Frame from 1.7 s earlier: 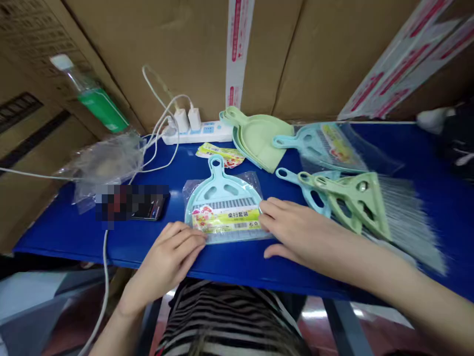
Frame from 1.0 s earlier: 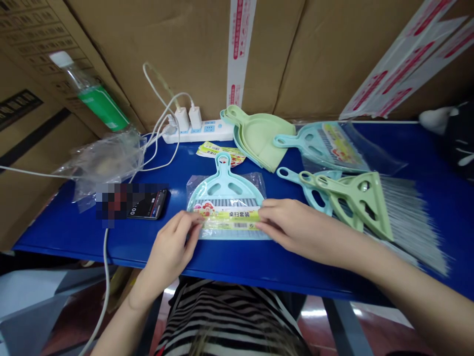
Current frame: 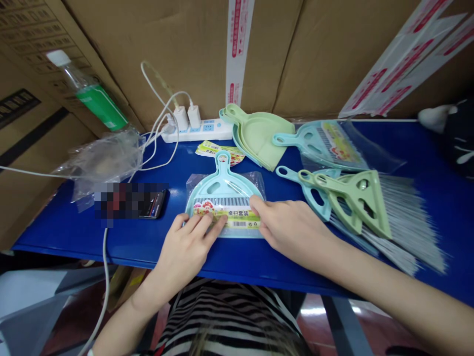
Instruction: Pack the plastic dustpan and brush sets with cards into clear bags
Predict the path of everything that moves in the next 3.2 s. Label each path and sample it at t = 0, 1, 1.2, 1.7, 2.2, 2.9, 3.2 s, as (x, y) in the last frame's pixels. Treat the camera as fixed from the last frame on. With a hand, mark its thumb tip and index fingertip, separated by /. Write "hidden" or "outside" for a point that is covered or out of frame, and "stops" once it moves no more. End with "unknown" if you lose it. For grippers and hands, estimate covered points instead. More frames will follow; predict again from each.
left hand: (206, 229)/(224, 217) (172, 228)/(193, 218) (188, 223)/(191, 223) (184, 213)/(192, 218) (184, 213)/(191, 214) (185, 217)/(188, 220) (184, 214)/(187, 217)
right hand: (266, 218)/(252, 213) (277, 217)/(262, 225) (271, 211)/(268, 225) (262, 210)/(258, 211) (266, 212)/(260, 213) (264, 206)/(262, 211) (252, 205)/(265, 205)

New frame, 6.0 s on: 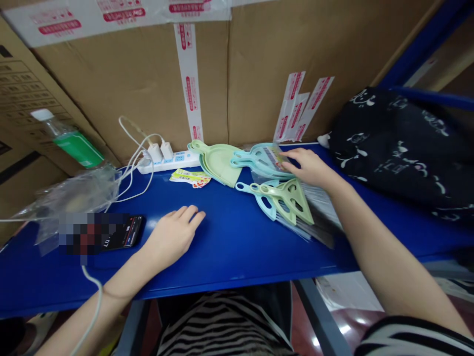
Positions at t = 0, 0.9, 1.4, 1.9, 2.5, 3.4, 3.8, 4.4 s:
green dustpan: (221, 162) (220, 162) (197, 165) (191, 236) (193, 236) (203, 243) stops
green hand brush: (300, 201) (299, 200) (297, 202) (277, 201) (211, 228) (203, 242) stops
left hand: (188, 225)/(202, 219) (208, 177)/(214, 179) (188, 191)/(195, 196) (192, 275)/(203, 267) (207, 288)/(217, 282) (159, 248)/(172, 236) stops
right hand: (279, 164)/(270, 159) (280, 196)/(273, 189) (280, 194)/(273, 186) (256, 206)/(244, 192) (198, 235)/(181, 221) (199, 273)/(181, 233) stops

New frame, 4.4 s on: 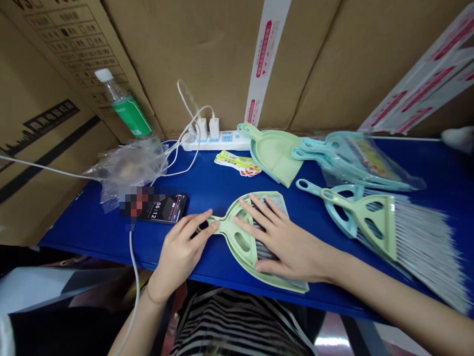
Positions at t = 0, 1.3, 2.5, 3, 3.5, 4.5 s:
green dustpan: (260, 240) (249, 238) (253, 235) stops
green hand brush: (254, 238) (242, 233) stops
yellow printed label card: hidden (235, 165) (265, 144) (246, 173) (281, 185) (262, 236)
yellow printed label card: hidden (228, 162) (250, 161) (239, 168) stops
left hand: (206, 230)/(218, 224) (194, 225)/(204, 225) (196, 226)/(208, 225) stops
right hand: (248, 266)/(229, 218) (250, 168)/(245, 173) (276, 139)/(267, 149) (248, 176)/(244, 182) (291, 187)/(278, 192) (262, 268)/(250, 218)

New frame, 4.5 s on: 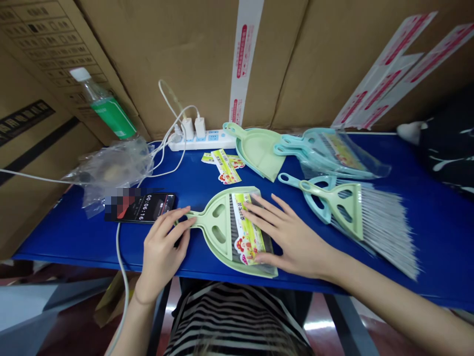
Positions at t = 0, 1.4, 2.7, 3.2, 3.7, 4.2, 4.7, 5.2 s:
green dustpan: (238, 229) (249, 237) (260, 235) (284, 243) (297, 258) (291, 261) (287, 264) (272, 255)
green hand brush: (231, 227) (243, 233) (254, 231) (276, 236) (284, 248) (279, 250) (275, 252) (262, 245)
yellow printed label card: (248, 229) (265, 237) (275, 238) (305, 247) (318, 262) (310, 265) (305, 270) (284, 259)
clear plastic bag: (115, 170) (115, 169) (164, 215) (197, 226) (198, 220) (205, 215) (207, 218) (223, 218)
left hand: (184, 225)/(197, 221) (118, 187)/(120, 175) (131, 237)/(155, 243) (157, 247)/(189, 243) (199, 238)/(200, 241) (212, 229)/(219, 223) (220, 233)/(232, 219) (238, 237)/(249, 227)
right hand: (249, 259)/(236, 214) (266, 227)/(254, 203) (257, 185)/(260, 197) (280, 186)/(281, 197) (284, 196)/(286, 210) (284, 198)/(287, 210) (283, 197)/(287, 207) (276, 196)/(279, 204)

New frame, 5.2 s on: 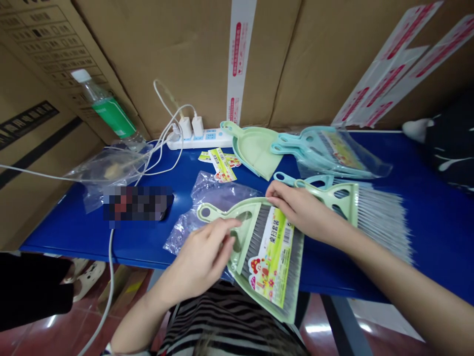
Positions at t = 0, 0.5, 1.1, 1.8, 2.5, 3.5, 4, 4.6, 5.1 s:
green dustpan: (261, 253) (256, 247) (254, 246) (247, 241) (234, 228) (233, 221) (230, 227) stops
green hand brush: (252, 243) (248, 240) (247, 238) (241, 233) (228, 223) (226, 217) (225, 223) stops
yellow printed label card: (273, 257) (269, 254) (268, 253) (260, 246) (248, 234) (244, 224) (241, 231) stops
clear plastic bag: (211, 216) (220, 227) (221, 231) (221, 234) (223, 226) (235, 225) (240, 233) stops
left hand: (226, 234)/(238, 224) (183, 208)/(192, 208) (194, 214)/(204, 214) (188, 211)/(195, 216) (178, 212)/(182, 213) (182, 212)/(180, 212) (180, 213)/(181, 209) (185, 215)/(195, 213) (182, 215)/(193, 212)
right hand: (268, 195)/(271, 203) (264, 194)/(267, 201) (260, 194)/(259, 203) (262, 191)/(254, 203) (262, 205)/(250, 195) (262, 208)/(253, 169) (273, 211)/(256, 202) (270, 204)/(260, 205) (273, 197)/(267, 201)

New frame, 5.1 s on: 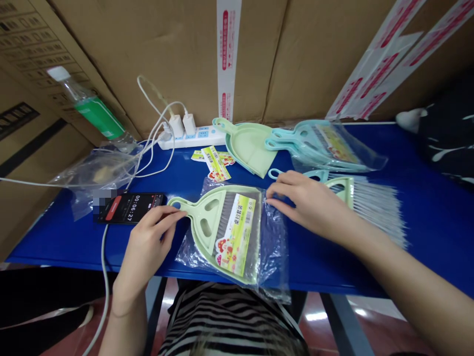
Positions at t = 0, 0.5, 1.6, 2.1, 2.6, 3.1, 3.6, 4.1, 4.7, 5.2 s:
green dustpan: (224, 230) (224, 233) (225, 216) (230, 208) stops
green hand brush: (219, 225) (220, 225) (224, 208) (230, 201) stops
yellow printed label card: (236, 235) (234, 239) (226, 226) (229, 218) stops
clear plastic bag: (235, 237) (231, 245) (232, 226) (234, 221) (236, 221) (236, 223) (236, 222) (236, 223) (234, 214) (233, 210)
left hand: (174, 219)/(186, 215) (218, 286)/(226, 270) (201, 259)/(202, 249) (200, 239)/(204, 233) (210, 241)/(211, 238) (211, 241)/(213, 240) (208, 238)/(212, 242) (213, 268)/(213, 248) (201, 241)/(210, 243) (203, 231)/(208, 232)
right hand: (267, 196)/(262, 200) (263, 201)/(250, 206) (268, 236)/(276, 241) (268, 231)/(271, 242) (263, 241)/(272, 243) (263, 231)/(272, 246) (265, 233)/(256, 234) (263, 237)/(239, 231) (260, 233)/(261, 240) (263, 231)/(268, 244)

